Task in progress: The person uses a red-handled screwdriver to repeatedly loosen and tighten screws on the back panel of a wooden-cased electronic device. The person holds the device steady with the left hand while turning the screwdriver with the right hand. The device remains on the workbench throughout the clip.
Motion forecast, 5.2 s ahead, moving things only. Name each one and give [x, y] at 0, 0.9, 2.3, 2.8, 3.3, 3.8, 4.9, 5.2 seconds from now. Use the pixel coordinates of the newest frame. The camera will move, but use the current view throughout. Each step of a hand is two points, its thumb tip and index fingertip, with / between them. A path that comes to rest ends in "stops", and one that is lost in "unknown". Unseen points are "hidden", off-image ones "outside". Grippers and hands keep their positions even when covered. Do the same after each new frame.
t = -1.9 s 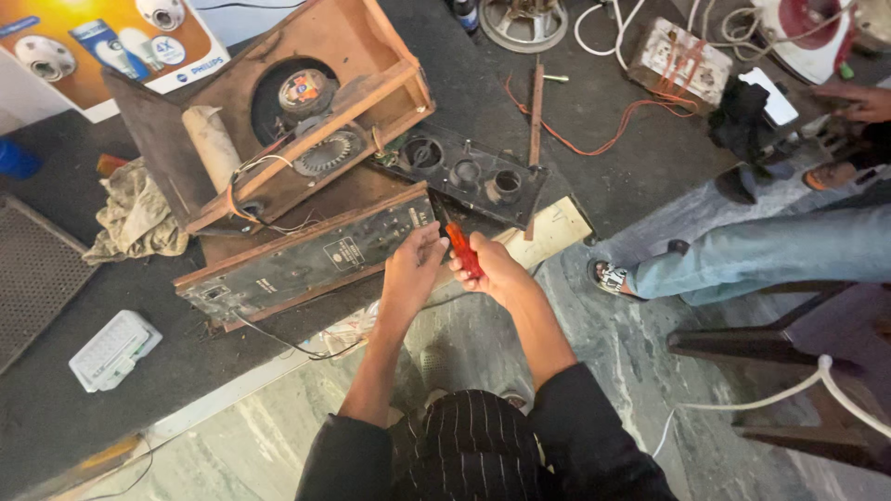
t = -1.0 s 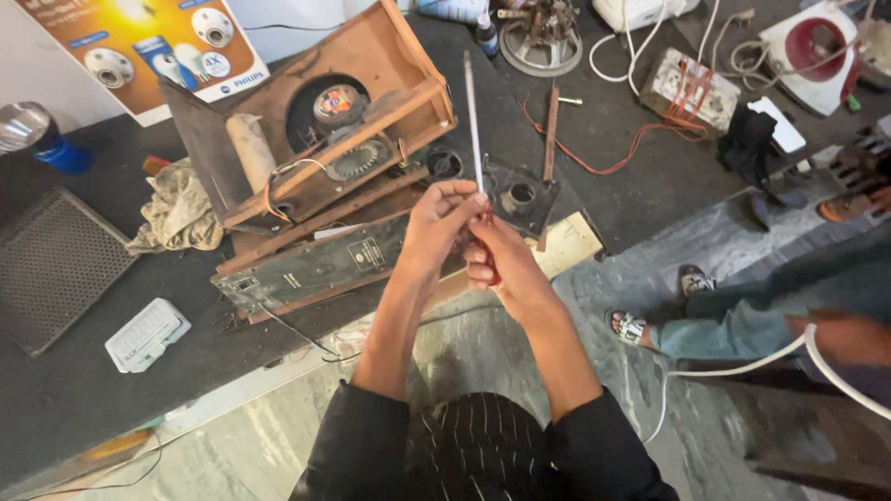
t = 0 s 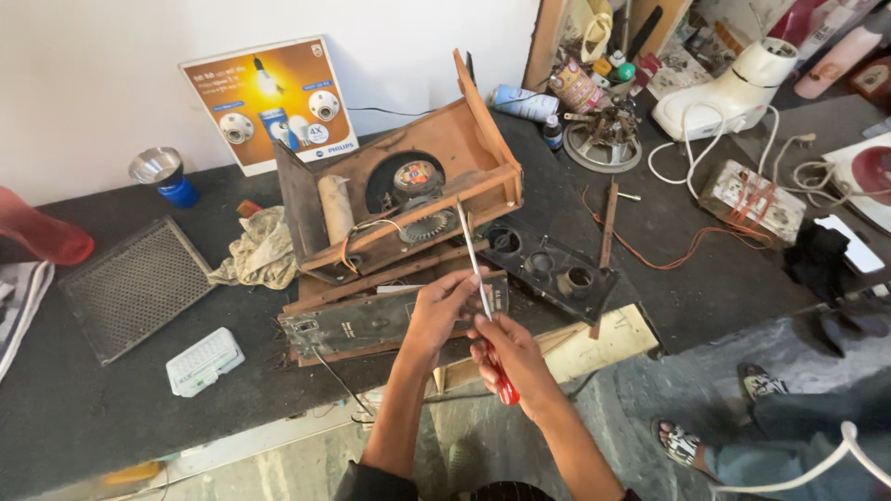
red-handled screwdriver: [486, 306] [466, 308] [461, 316] [461, 318] [460, 320] [457, 319] [412, 324] [354, 359]
left hand: [473, 278]/[485, 272] [453, 281]/[463, 274] [450, 286]/[459, 277] [445, 287]/[454, 277] [436, 286]/[444, 272] [433, 286]/[441, 269] [386, 283]/[394, 271] [328, 307]/[334, 299]
right hand: [484, 319]/[477, 336] [466, 318]/[453, 327] [452, 334]/[446, 338] [453, 337]/[446, 341] [449, 337]/[445, 343] [448, 336]/[443, 340] [402, 349]/[404, 351] [342, 375]/[350, 386]

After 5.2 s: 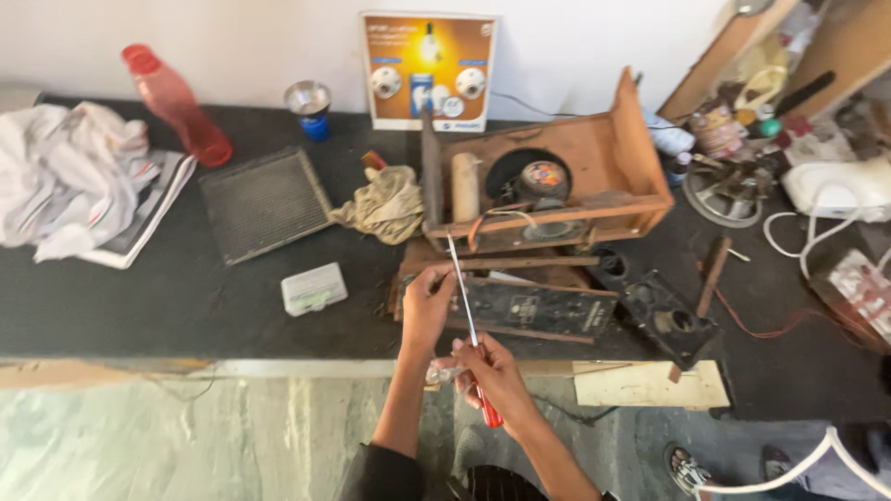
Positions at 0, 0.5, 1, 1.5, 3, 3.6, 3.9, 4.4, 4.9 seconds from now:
red-handled screwdriver: [472, 331] [400, 335] [393, 317] [396, 312] [576, 407] [570, 416] [562, 409] [554, 401] [555, 397]
left hand: [452, 275]/[457, 269] [362, 316]/[364, 293] [371, 317]/[369, 313] [369, 278]/[370, 269] [558, 298]/[558, 299] [549, 309]/[552, 313] [545, 305]/[549, 313] [543, 301]/[547, 310] [538, 282]/[527, 281]
right hand: [459, 343]/[460, 354] [390, 356]/[388, 353] [383, 333]/[384, 326] [394, 319]/[386, 321] [580, 420]/[559, 404] [570, 420]/[551, 421] [560, 413]/[541, 409] [554, 405]/[534, 401] [555, 401]/[535, 398]

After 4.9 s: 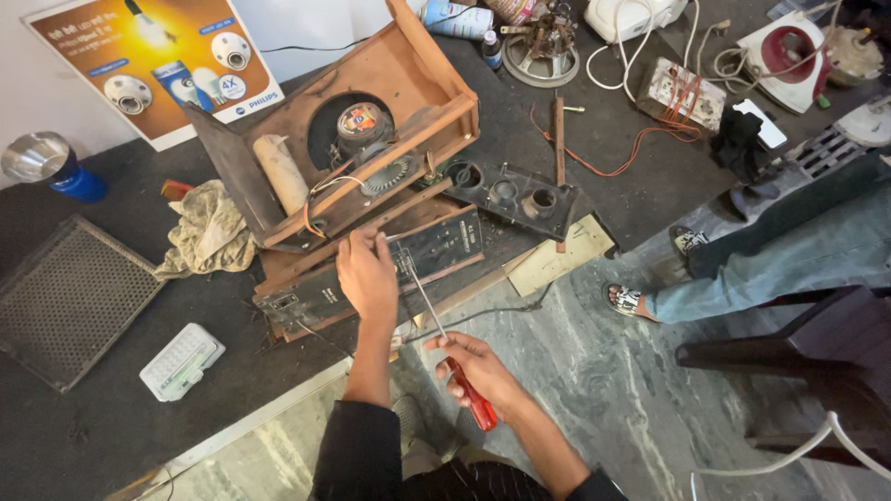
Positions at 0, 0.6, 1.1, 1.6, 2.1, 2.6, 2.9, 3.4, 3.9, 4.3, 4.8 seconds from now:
left hand: [380, 238]/[370, 242] [362, 226]/[362, 232] [379, 231]/[378, 227] [379, 243]/[376, 234] [377, 245]/[375, 239] [378, 251]/[381, 242] [376, 252]/[381, 242] [382, 252]/[381, 246] [374, 246]/[370, 246] [377, 251]/[375, 244] [391, 253]/[380, 250]
right hand: [445, 342]/[428, 349] [445, 333]/[429, 349] [433, 329]/[414, 336] [430, 326]/[411, 333] [434, 328]/[413, 335] [436, 331]/[419, 339] stops

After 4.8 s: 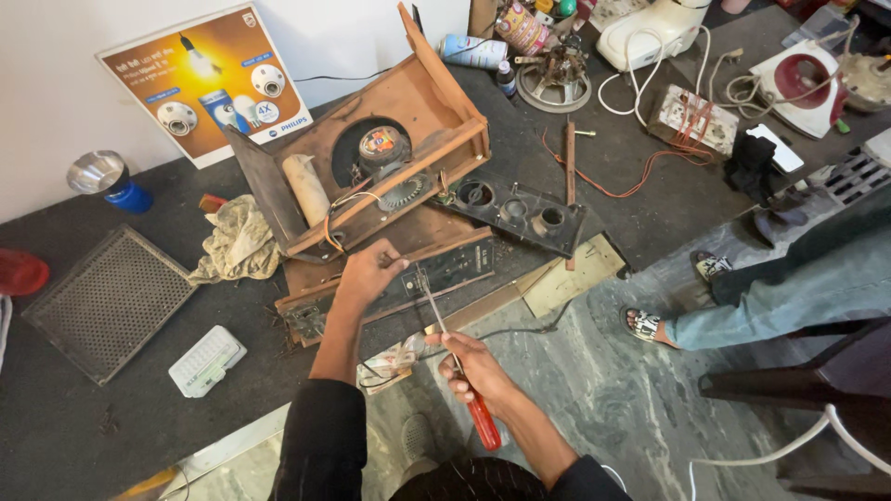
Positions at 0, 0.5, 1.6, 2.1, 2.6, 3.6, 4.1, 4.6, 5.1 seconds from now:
right hand: [447, 337]/[429, 343] [447, 333]/[443, 339] [446, 326]/[439, 331] [434, 331]/[443, 337] [443, 325]/[446, 328] [432, 320]/[440, 328] stops

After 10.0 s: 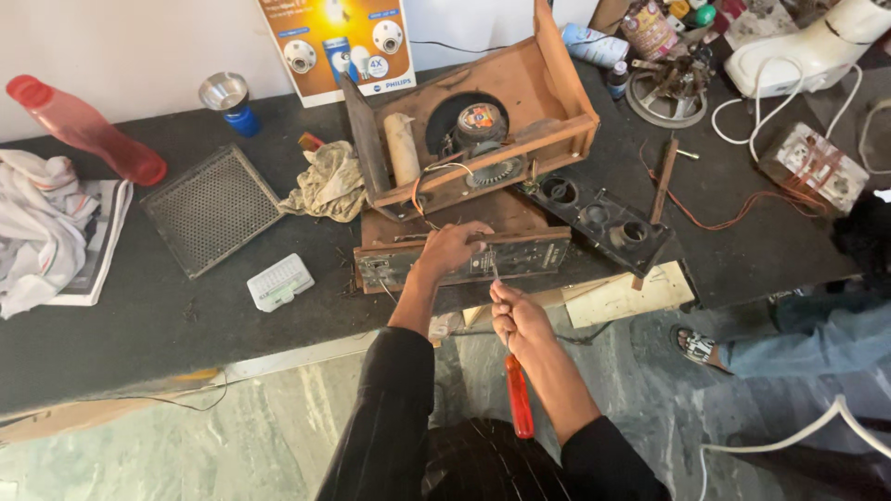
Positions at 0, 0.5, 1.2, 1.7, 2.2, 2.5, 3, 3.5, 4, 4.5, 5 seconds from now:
red-handled screwdriver: [507, 338] [507, 336] [510, 346] [510, 329] [509, 324] [515, 323] [515, 311] [525, 242] [532, 225] [532, 261] [530, 259]
left hand: [483, 248]/[487, 232] [484, 245]/[489, 229] [478, 241]/[487, 228] [489, 222]/[488, 240] [485, 218]/[484, 233] [481, 210]/[475, 220] [488, 220]/[479, 224] stops
right hand: [499, 282]/[498, 288] [504, 280]/[491, 283] [505, 291]/[495, 291] [503, 271]/[495, 274] [508, 268]/[499, 270] [512, 270]/[500, 273] [522, 254]/[508, 254] [512, 230]/[517, 226] [507, 226]/[516, 220] stops

